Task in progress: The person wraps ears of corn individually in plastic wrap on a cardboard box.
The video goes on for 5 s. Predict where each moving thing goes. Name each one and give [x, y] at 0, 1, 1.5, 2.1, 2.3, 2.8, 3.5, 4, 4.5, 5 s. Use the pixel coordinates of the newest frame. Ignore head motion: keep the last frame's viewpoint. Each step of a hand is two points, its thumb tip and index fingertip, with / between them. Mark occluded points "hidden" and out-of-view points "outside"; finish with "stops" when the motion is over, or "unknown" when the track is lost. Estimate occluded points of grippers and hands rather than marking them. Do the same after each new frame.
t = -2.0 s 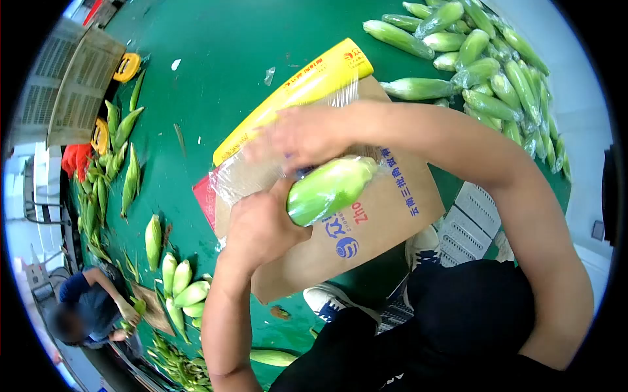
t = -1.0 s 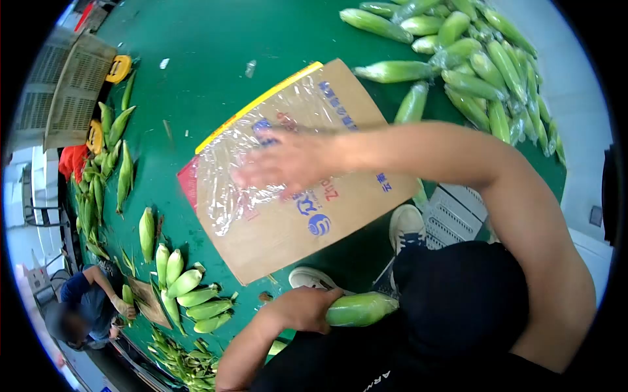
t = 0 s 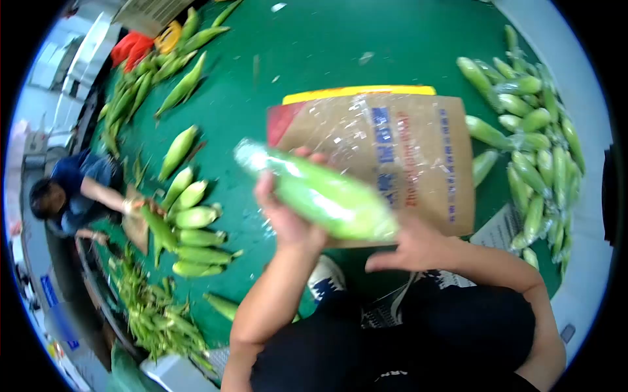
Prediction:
ear of corn: [319, 194] [532, 117] hidden hidden hidden hidden hidden hidden hidden hidden
ear of corn: hidden hidden [208, 150] [406, 131] [374, 130] [391, 176] [412, 150] [421, 185] [372, 240] [461, 116]
left hand: [265, 172]/[301, 148] [254, 187]/[270, 170] [224, 176]/[202, 150] [377, 153]/[380, 117] [336, 179]/[309, 129] [329, 186]/[331, 176] [369, 156]/[377, 127] [373, 222]/[383, 190] [325, 278]/[339, 231] [205, 214]/[214, 207]
right hand: [373, 267]/[361, 208] [524, 125]/[516, 124] [433, 162]/[447, 162] [405, 143]/[410, 104] [393, 157]/[386, 113] [401, 210]/[390, 162] [393, 152]/[390, 131] [369, 148]/[344, 125] [388, 280]/[367, 231] [488, 141]/[467, 132]

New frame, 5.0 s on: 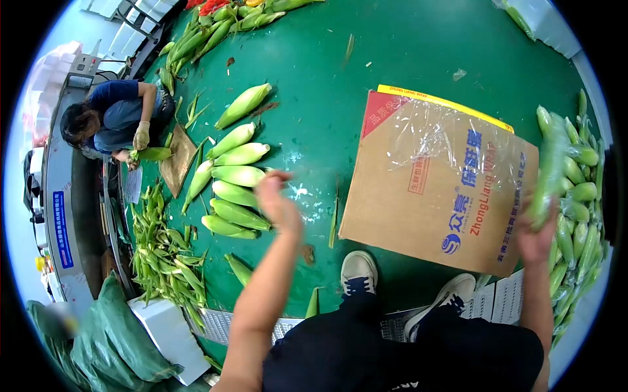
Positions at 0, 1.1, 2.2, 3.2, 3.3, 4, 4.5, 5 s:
ear of corn: [548, 171] [521, 127] stops
ear of corn: hidden [493, 155] [464, 183] [481, 188] [483, 190] [411, 283] [444, 245] [606, 183]
ear of corn: hidden [401, 212] [401, 212] [401, 212] [401, 212] [401, 212] [343, 194] [321, 188]
left hand: [270, 178]/[281, 173] [458, 159]/[478, 119] [395, 192]/[399, 186] [446, 196]/[458, 161] [453, 201]/[467, 161] [361, 308]/[403, 269] [400, 188]/[407, 151] [322, 210]/[310, 182]
right hand: [553, 199]/[539, 184] [524, 179]/[519, 181] [485, 226]/[492, 183] [468, 142]/[451, 112] [452, 161]/[433, 137] [444, 224]/[427, 194] [455, 310]/[445, 225] [600, 179]/[602, 172]

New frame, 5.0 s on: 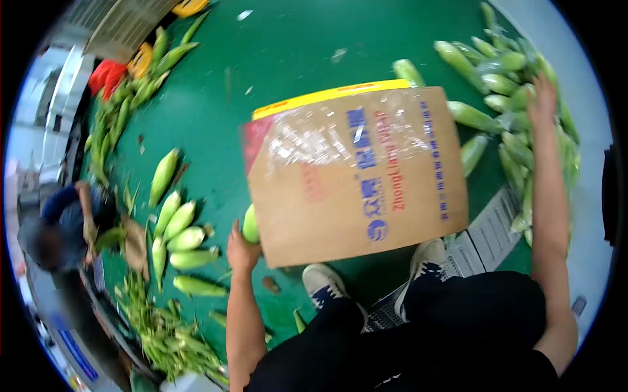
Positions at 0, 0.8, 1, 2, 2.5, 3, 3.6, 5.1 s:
ear of corn: [252, 223] [362, 117] [348, 120] [347, 137] [380, 160] [390, 288] [297, 216] hidden
left hand: [260, 244]/[239, 223] [354, 140]/[364, 93] [352, 144]/[337, 103] [317, 100]/[295, 73] [345, 179]/[349, 142] [349, 293]/[371, 260] [273, 205]/[245, 191] [372, 138]/[377, 98]
right hand: [532, 76]/[532, 68] [400, 123]/[399, 100] [370, 132]/[360, 92] [359, 141]/[361, 97] [352, 114]/[340, 105] [341, 154]/[313, 137] [336, 270]/[330, 193] [415, 136]/[413, 119]

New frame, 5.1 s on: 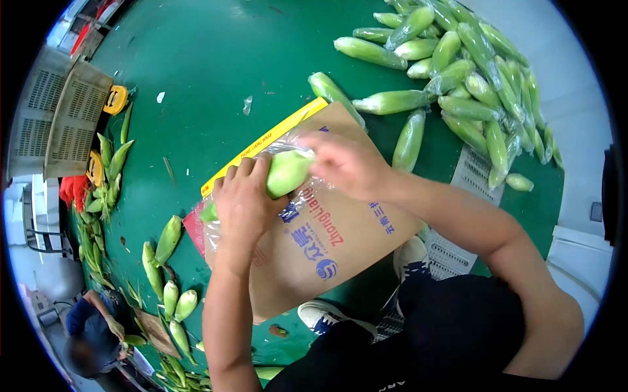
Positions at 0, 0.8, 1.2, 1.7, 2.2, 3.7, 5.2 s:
ear of corn: [280, 176] [317, 247] [254, 171] [304, 211] [367, 321] hidden [431, 218]
ear of corn: hidden hidden hidden hidden hidden [194, 333] [305, 256]
left hand: [280, 194]/[267, 157] [287, 280]/[277, 264] [237, 179]/[213, 156] [272, 246]/[265, 215] [331, 350]/[341, 319] [196, 326]/[186, 331] [295, 280]/[279, 263]
right hand: [313, 178]/[307, 161] [332, 270]/[288, 239] [264, 190]/[247, 159] [253, 209]/[228, 211] [265, 226]/[231, 219] [345, 133]/[371, 142] [328, 255]/[291, 227]

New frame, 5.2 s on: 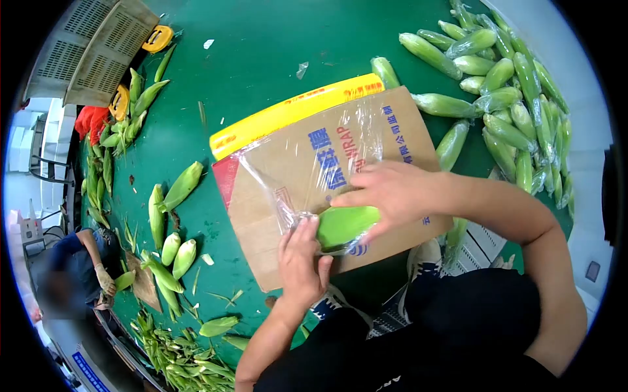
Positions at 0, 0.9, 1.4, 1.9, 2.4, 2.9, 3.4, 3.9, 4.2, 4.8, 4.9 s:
ear of corn: [345, 225] [350, 183] [366, 294] [290, 265] hidden hidden hidden hidden hidden hidden hidden
ear of corn: hidden hidden hidden hidden hidden [212, 321] [211, 297] [335, 129] [313, 131] [302, 165] [321, 216]
left hand: [328, 250]/[316, 227] [315, 217]/[318, 179] [331, 326]/[349, 279] [261, 249]/[249, 224] [259, 178]/[234, 149] [225, 283]/[219, 268] [217, 306]/[196, 291] [313, 157]/[311, 115] [312, 152]/[306, 114] [221, 210]/[225, 202] [255, 249]/[249, 237]
right hand: [368, 229]/[338, 193] [312, 176]/[282, 168] [361, 297]/[340, 261] [328, 310]/[314, 260] [457, 88]/[447, 73] [390, 155]/[389, 153] [395, 157]/[389, 153] [394, 111]/[388, 106] [325, 129]/[328, 100] [355, 181]/[325, 138] [374, 228]/[344, 190]

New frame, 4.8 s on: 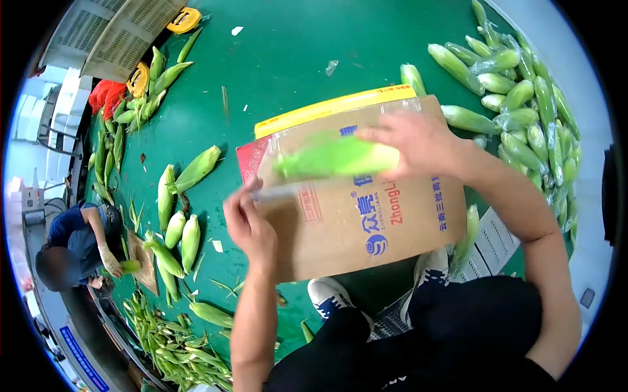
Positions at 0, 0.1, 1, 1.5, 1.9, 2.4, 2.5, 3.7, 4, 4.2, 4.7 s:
ear of corn: [337, 159] [352, 211] [389, 184] [393, 309] [361, 283] [400, 159] [462, 135] [502, 163] stops
ear of corn: hidden hidden hidden hidden hidden hidden [170, 268] [399, 125] [370, 121] [349, 124] [382, 193]
left hand: [245, 195]/[250, 188] [277, 238]/[273, 226] [356, 214]/[360, 164] [356, 338]/[381, 301] [337, 324]/[357, 260] [217, 225]/[217, 210] [198, 224]/[193, 219] [369, 153]/[374, 109] [351, 152]/[341, 111] [284, 187]/[271, 164] [347, 196]/[332, 169]
right hand: [384, 181]/[360, 135] [399, 228]/[372, 188] [350, 155]/[320, 134] [347, 183]/[319, 164] [389, 290]/[353, 259] [422, 225]/[407, 180] [468, 152]/[452, 143] [444, 131]/[434, 129] [376, 149]/[357, 103] [380, 149]/[361, 104] [380, 190]/[372, 139]

